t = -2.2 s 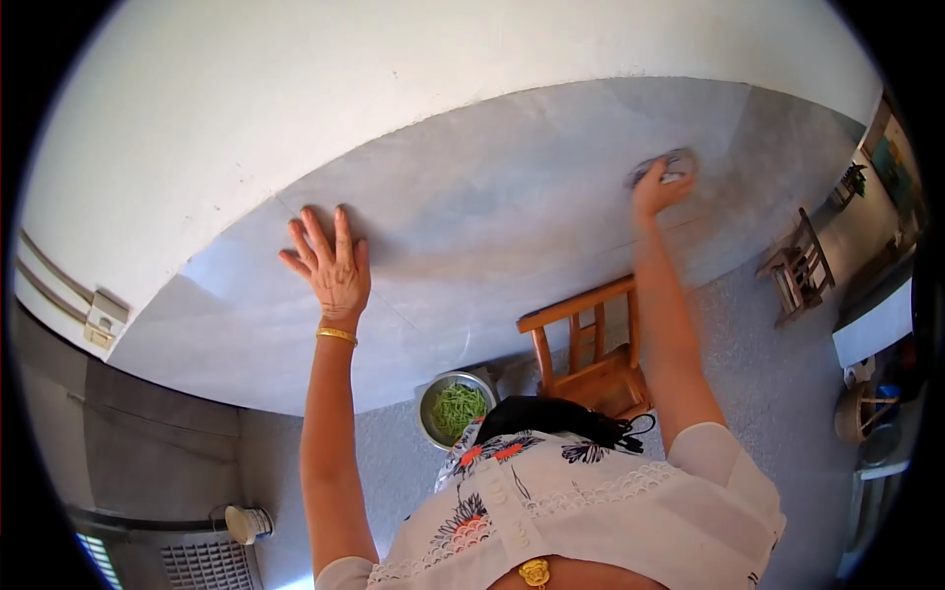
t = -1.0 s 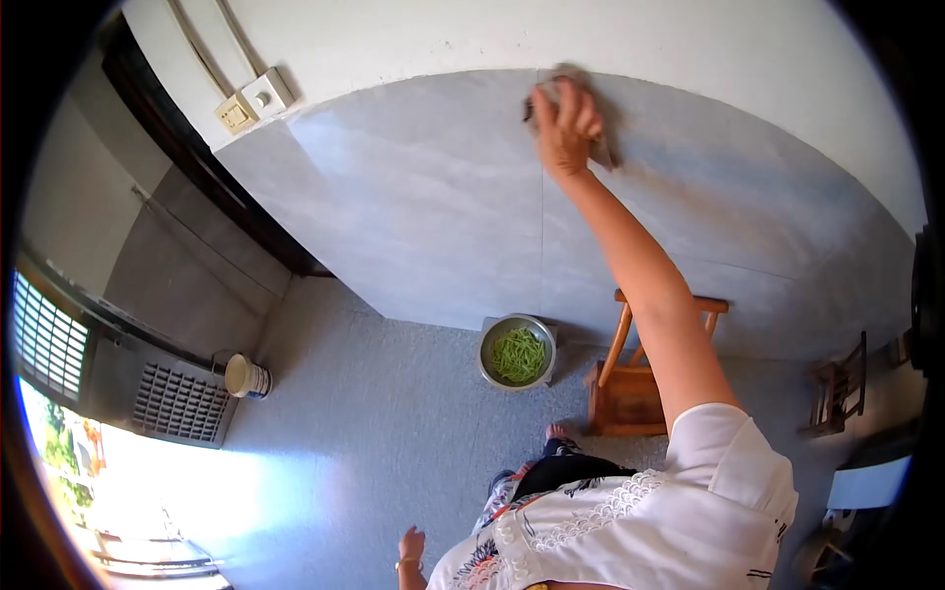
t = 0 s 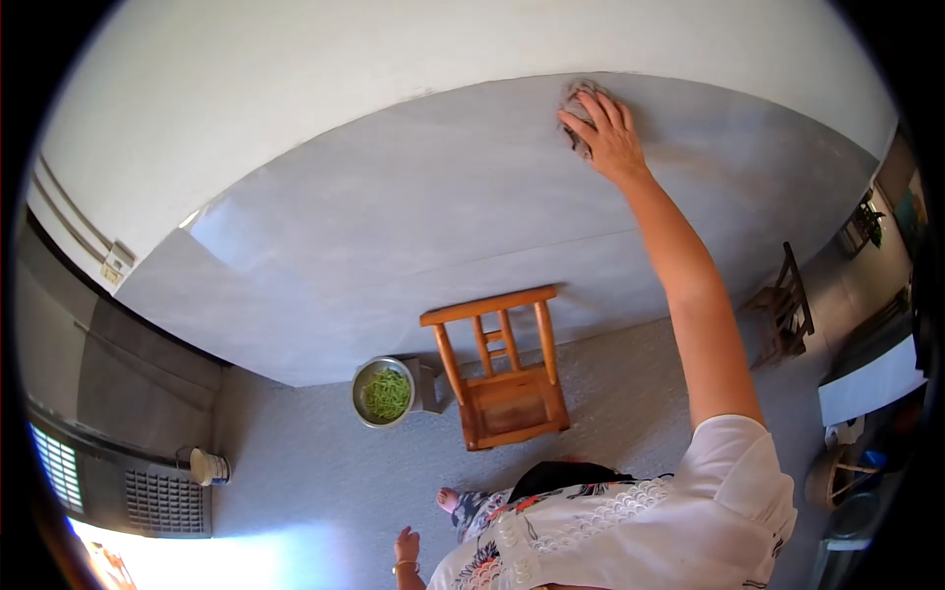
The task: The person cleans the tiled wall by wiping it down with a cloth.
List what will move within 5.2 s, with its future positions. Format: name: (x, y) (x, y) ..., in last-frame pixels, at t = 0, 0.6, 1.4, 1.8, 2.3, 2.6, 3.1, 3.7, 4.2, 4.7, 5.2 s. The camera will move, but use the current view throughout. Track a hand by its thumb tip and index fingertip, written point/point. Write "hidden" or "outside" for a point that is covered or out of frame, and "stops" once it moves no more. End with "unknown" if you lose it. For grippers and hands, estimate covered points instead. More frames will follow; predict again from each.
gray-brown cleaning cloth: (586, 115) (546, 122) (740, 122) (803, 147) (741, 213) (680, 231) (543, 242) (550, 214) (701, 204) (810, 161) (766, 155)
left hand: (413, 533)/(404, 526) (455, 543)/(446, 536) (514, 483)/(504, 480) (588, 454)/(576, 448) (573, 493)/(561, 492) (584, 484)/(570, 480) (597, 526)/(584, 527) (588, 515)/(575, 516) (619, 440)/(606, 437) (715, 174)/(718, 150) (718, 134)/(705, 110)
right hand: (582, 143)/(559, 115) (526, 146)/(521, 123) (727, 140)/(732, 117) (790, 147)/(803, 133) (746, 209)/(741, 223) (682, 221)/(668, 221) (555, 237)/(539, 235) (567, 203)/(551, 195) (707, 186)/(692, 182) (807, 156)/(805, 150) (761, 171)/(762, 161)

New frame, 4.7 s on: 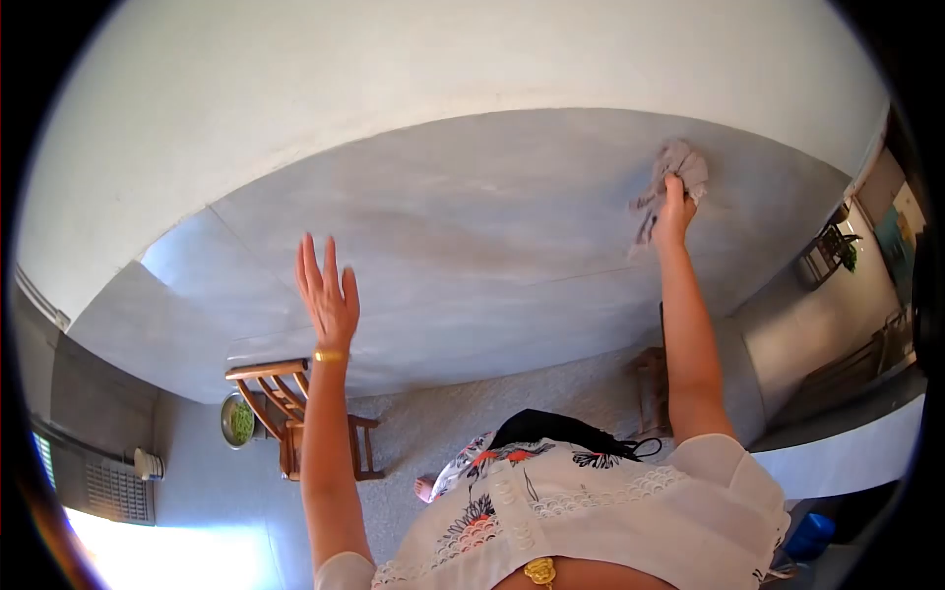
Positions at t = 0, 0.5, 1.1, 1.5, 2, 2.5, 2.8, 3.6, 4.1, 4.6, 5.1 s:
gray-brown cleaning cloth: (673, 180) (536, 189) (723, 178) (670, 225) (644, 272) (675, 219) (592, 175) (514, 166) (377, 248) (453, 191) (339, 207)
left hand: (345, 267)/(331, 237) (377, 194)/(334, 170) stops
right hand: (661, 173)/(664, 160) (527, 218)/(512, 205) (717, 170)/(739, 168) (648, 227)/(670, 212) (648, 265)/(644, 263) (671, 211)/(691, 204) (562, 178)/(574, 151) (483, 178)/(484, 158) (412, 245)/(395, 200) (533, 166)/(528, 135) (546, 164)/(546, 128)

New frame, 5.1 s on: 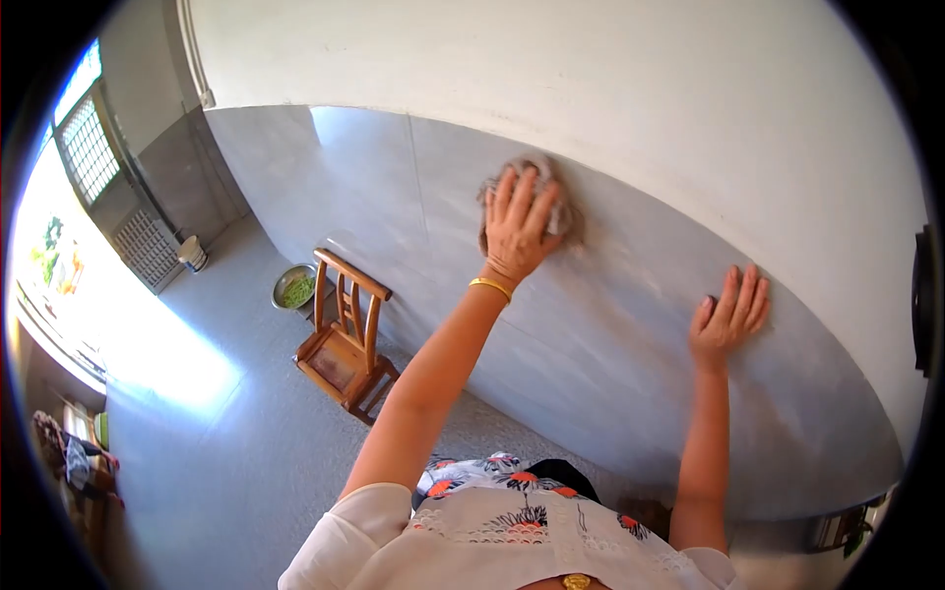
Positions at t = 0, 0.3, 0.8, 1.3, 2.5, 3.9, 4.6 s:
gray-brown cleaning cloth: (529, 204) (449, 158) (382, 124) (318, 112) (313, 121) (356, 148) (348, 196)
left hand: (556, 222)/(555, 184) (462, 158)/(431, 132) (388, 121)/(359, 111) (318, 105)/(303, 102) (317, 121)/(303, 110) (373, 147)/(357, 125) (351, 198)/(338, 187)
right hand: (715, 297)/(735, 267) (719, 296)/(739, 268) (601, 233)/(594, 211) (487, 149)/(478, 140) (514, 167)/(522, 161) (507, 164)/(509, 157) (510, 174)/(510, 166)

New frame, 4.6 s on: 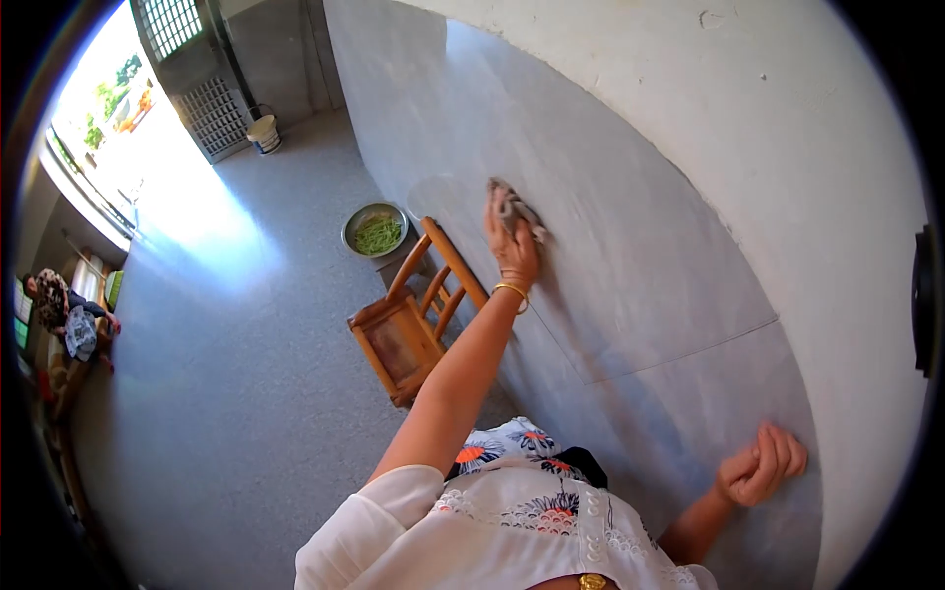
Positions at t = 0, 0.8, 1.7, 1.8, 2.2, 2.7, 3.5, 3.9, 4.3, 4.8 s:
gray-brown cleaning cloth: (515, 214) (610, 248) (745, 370) (716, 314) (606, 155) (475, 57) (452, 200) (478, 250) (559, 181) (640, 401)
left hand: (520, 220)/(505, 192) (624, 258)/(594, 213) (748, 396)/(775, 347) (725, 333)/(730, 268) (622, 157)/(586, 101) (467, 44)/(458, 31) (431, 169)/(434, 173) (460, 223)/(464, 224) (581, 190)/(560, 130) (626, 442)/(650, 455)
right hand: (766, 446)/(770, 425) (771, 497)/(771, 483) (772, 572)/(772, 565) (772, 563)/(772, 557) (784, 533)/(784, 523) (778, 502)/(779, 486) (778, 519)/(779, 504) (768, 539)/(767, 524) (765, 534)/(763, 522) (759, 537)/(753, 528)

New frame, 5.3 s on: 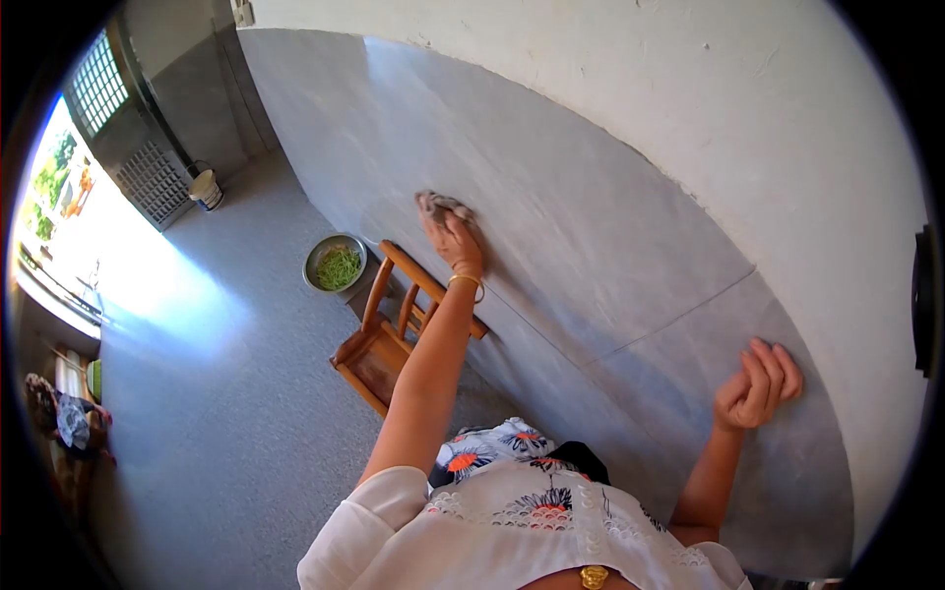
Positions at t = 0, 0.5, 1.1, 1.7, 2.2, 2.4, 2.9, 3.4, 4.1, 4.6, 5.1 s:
gray-brown cleaning cloth: (447, 215) (535, 324) (707, 334) (772, 514) (822, 531) (818, 511) (712, 421) (726, 458) (817, 561) (726, 504) (685, 456)
left hand: (463, 210)/(441, 193) (503, 300)/(502, 301) (720, 346)/(715, 306) (773, 515)/(787, 494) (696, 538)/(710, 510) (595, 504)/(598, 480) (498, 549)/(500, 530) (525, 551)/(527, 534) (595, 587)/(602, 575) outside/(551, 589) outside
right hand: (758, 362)/(748, 353) (737, 358)/(728, 348) (746, 465)/(746, 461) (763, 547)/(785, 542) (816, 518)/(827, 527) (808, 492)/(825, 503) (674, 422)/(687, 410) (713, 471)/(715, 458) (818, 546)/(823, 553) (739, 500)/(737, 489) (709, 457)/(709, 444)

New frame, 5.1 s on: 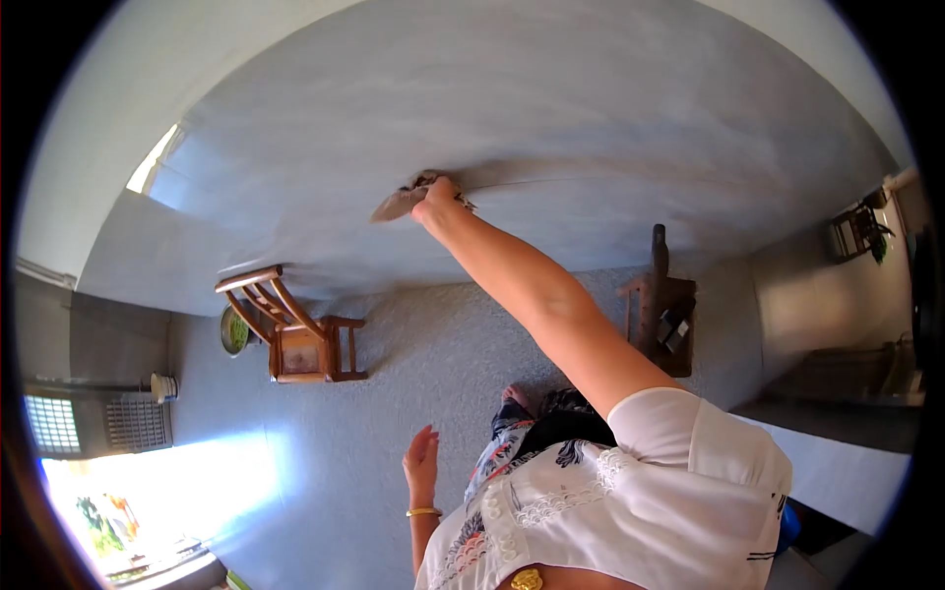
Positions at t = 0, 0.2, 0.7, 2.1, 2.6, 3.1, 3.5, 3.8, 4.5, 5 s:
gray-brown cleaning cloth: (418, 196) (465, 192) (685, 186) (715, 133) (828, 154) (842, 132) (709, 63) (626, 54) (824, 115) (873, 158)
left hand: (433, 441)/(429, 429) (449, 433)/(446, 421) (533, 413)/(529, 400) (598, 380)/(592, 366) (670, 398)/(666, 388) (677, 408)/(668, 397) (653, 436)/(641, 428) (652, 445)/(640, 438) (714, 373)/(702, 368) (729, 361)/(720, 358)
right hand: (440, 175)/(432, 170) (477, 170)/(467, 172) (693, 170)/(697, 170) (733, 115)/(727, 108) (843, 147)/(837, 138) (827, 128)/(841, 130) (696, 84)/(695, 58) (635, 84)/(615, 63) (822, 129)/(822, 119) (858, 150)/(866, 147)

